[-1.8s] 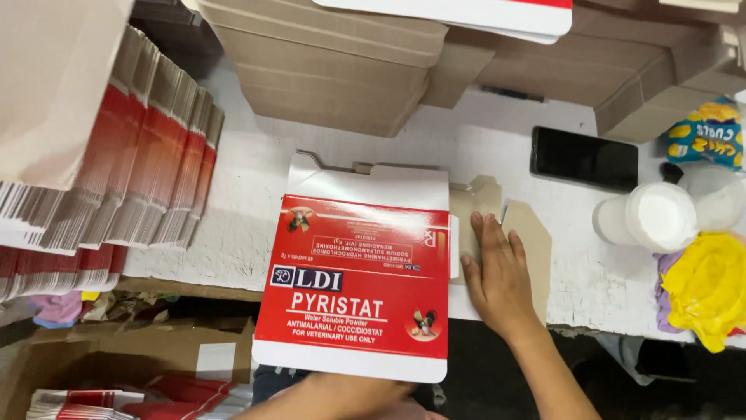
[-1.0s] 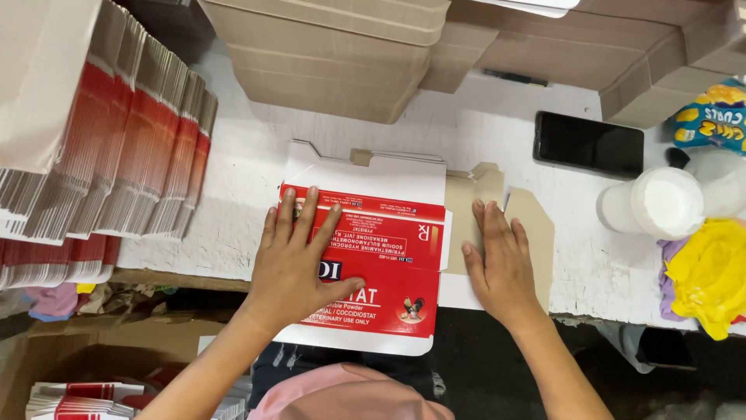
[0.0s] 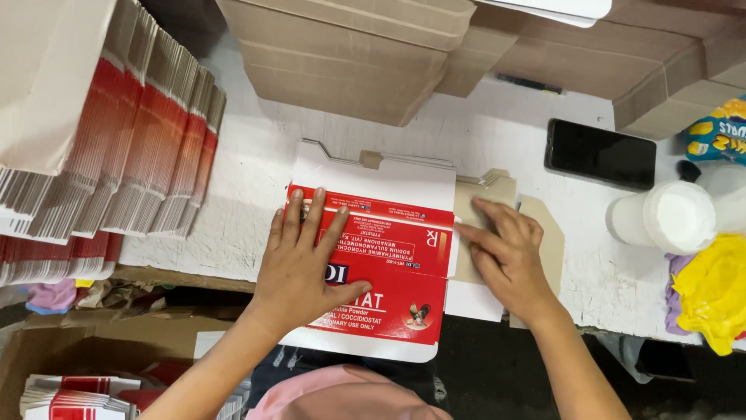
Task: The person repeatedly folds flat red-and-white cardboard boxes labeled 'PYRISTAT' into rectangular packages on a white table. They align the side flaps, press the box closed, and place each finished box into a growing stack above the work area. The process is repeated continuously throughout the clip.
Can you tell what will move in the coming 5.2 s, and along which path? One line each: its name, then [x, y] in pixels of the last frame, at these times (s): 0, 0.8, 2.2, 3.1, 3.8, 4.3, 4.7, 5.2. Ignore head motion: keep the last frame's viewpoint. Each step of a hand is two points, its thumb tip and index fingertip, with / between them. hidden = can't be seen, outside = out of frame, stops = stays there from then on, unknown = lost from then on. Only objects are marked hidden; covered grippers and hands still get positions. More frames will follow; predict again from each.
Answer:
red-and-white PYRISTAT carton: [554, 7] [554, 7] [554, 7] [554, 7] [393, 272] [383, 248] [380, 252] [386, 247]
left hand: [367, 287]/[340, 209] [368, 285]/[340, 205] [367, 290]/[339, 209] [456, 282]/[465, 235] [450, 330]/[454, 282] unknown
right hand: [475, 250]/[459, 227] [536, 275]/[538, 232] [462, 264]/[488, 221] [489, 207]/[539, 137] [443, 360]/[435, 299] [468, 252]/[490, 209] [463, 258]/[484, 211] [465, 258]/[492, 211]

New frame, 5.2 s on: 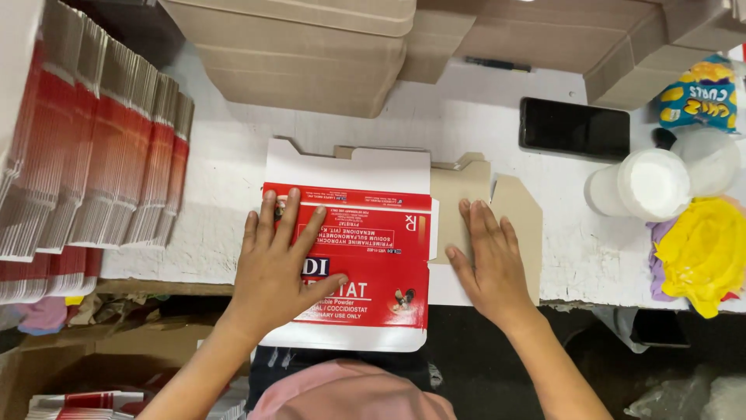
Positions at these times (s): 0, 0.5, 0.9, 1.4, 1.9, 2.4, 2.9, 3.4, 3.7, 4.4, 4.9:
left hand: [345, 279]/[320, 208] [347, 290]/[322, 213] [346, 287]/[323, 213] [288, 240]/[298, 205] [376, 366]/[386, 287] [383, 370]/[385, 288] [377, 365]/[382, 297] [372, 365]/[381, 299] [375, 367]/[379, 299] [374, 365]/[380, 299] [373, 361]/[380, 299]
right hand: [452, 251]/[473, 202] [452, 253]/[476, 203] [436, 248]/[485, 191] [437, 253]/[491, 195] [437, 254]/[493, 199] [438, 254]/[492, 201] [441, 254]/[491, 202] [441, 255]/[491, 202] [476, 246]/[488, 199] [461, 248]/[438, 217] [464, 293]/[440, 265]

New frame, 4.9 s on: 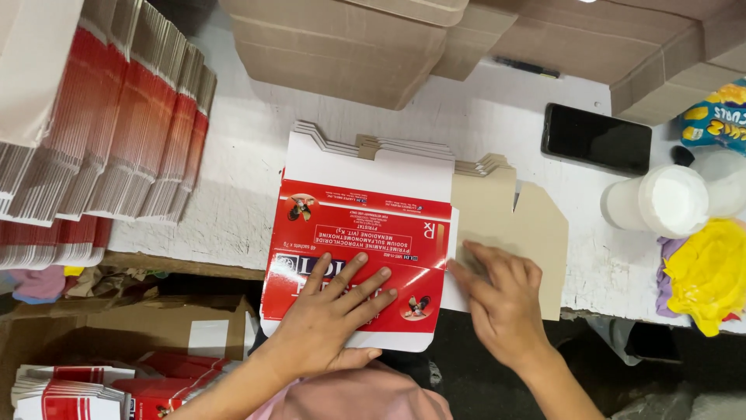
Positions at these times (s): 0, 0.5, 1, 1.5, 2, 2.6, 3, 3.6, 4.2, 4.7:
red-and-white PYRISTAT carton: hidden hidden hidden hidden outside [384, 261] [387, 256] [389, 245] stops
left hand: [380, 352]/[391, 291] [372, 357]/[390, 292] [371, 356]/[390, 292] [451, 276]/[455, 227] [450, 264]/[456, 220] [455, 288]/[462, 236] [440, 330]/[447, 275] unknown
right hand: [476, 291]/[454, 261] [575, 282]/[589, 225] [457, 263]/[487, 216] [455, 264]/[485, 218] [546, 75]/outside [448, 320]/[453, 264] [468, 255]/[495, 208] [467, 260]/[506, 215] stops

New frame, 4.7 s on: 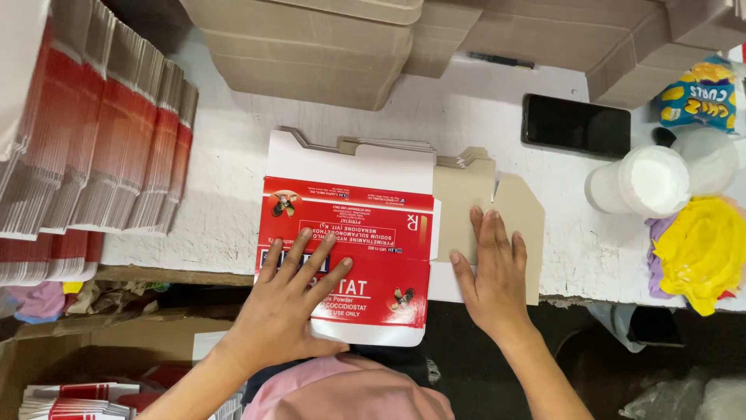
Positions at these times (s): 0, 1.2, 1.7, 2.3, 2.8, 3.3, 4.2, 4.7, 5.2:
right hand: [454, 257]/[489, 210] [461, 255]/[499, 207] [614, 207]/[660, 192] [606, 211]/[649, 192] [594, 240]/[582, 220] [456, 227]/[443, 209] [570, 257]/[570, 209] [440, 259]/[466, 213] [439, 254]/[468, 212]

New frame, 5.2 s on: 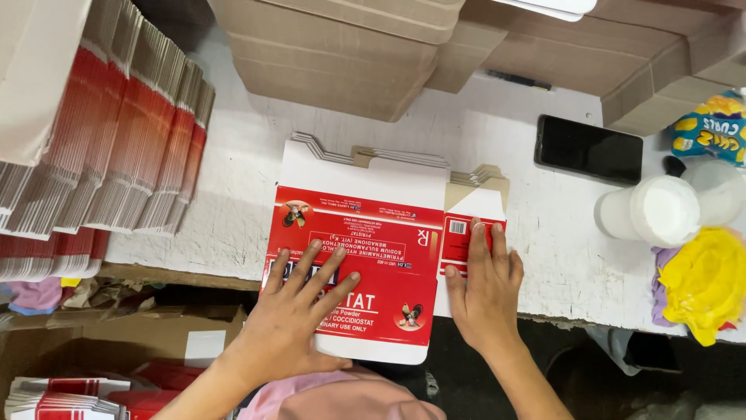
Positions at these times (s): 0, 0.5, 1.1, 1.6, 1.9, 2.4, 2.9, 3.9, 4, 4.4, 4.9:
red-and-white PYRISTAT carton: [554, 5] [554, 5] outside [472, 7] [382, 267] [381, 255] [381, 250] [386, 257] stops
left hand: [348, 366]/[357, 273] [445, 283]/[448, 235] [444, 282]/[447, 236] [440, 283]/[442, 242] [414, 294]/[415, 271] [399, 372]/[403, 340] outside/[398, 394] [355, 368]/[368, 279] stops
right hand: [449, 267]/[479, 228] [459, 251]/[496, 202] [574, 51]/outside [559, 94]/[555, 28] [441, 354]/[434, 301] [455, 273]/[481, 220] [453, 274]/[491, 220] [472, 272]/[494, 216] [473, 261]/[474, 217] [472, 247]/[455, 224] [478, 303]/[457, 278]

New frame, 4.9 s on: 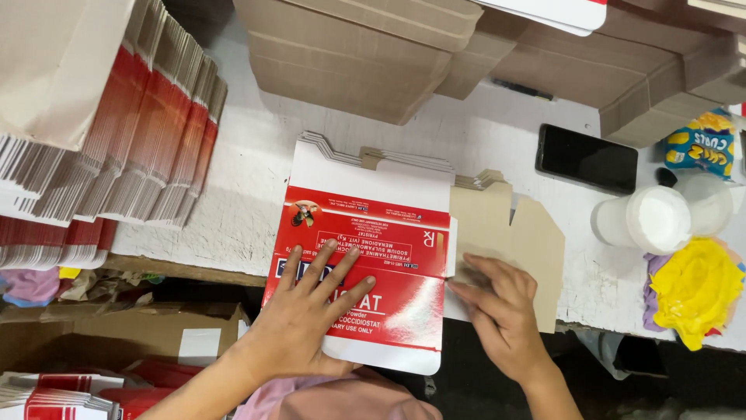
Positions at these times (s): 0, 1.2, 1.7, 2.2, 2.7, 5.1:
red-and-white PYRISTAT carton: [536, 10] [536, 10] [536, 10] [536, 10] [536, 10] [386, 249]
left hand: [360, 364]/[369, 279] [351, 364]/[370, 279] [351, 364]/[372, 279] [445, 278]/[456, 234] [444, 277]/[452, 235] [390, 413]/[393, 354]
right hand: [478, 305]/[459, 280] [461, 266]/[490, 224] [461, 264]/[491, 222] [460, 266]/[494, 224] [533, 95]/[590, 9] [455, 281]/[493, 236]

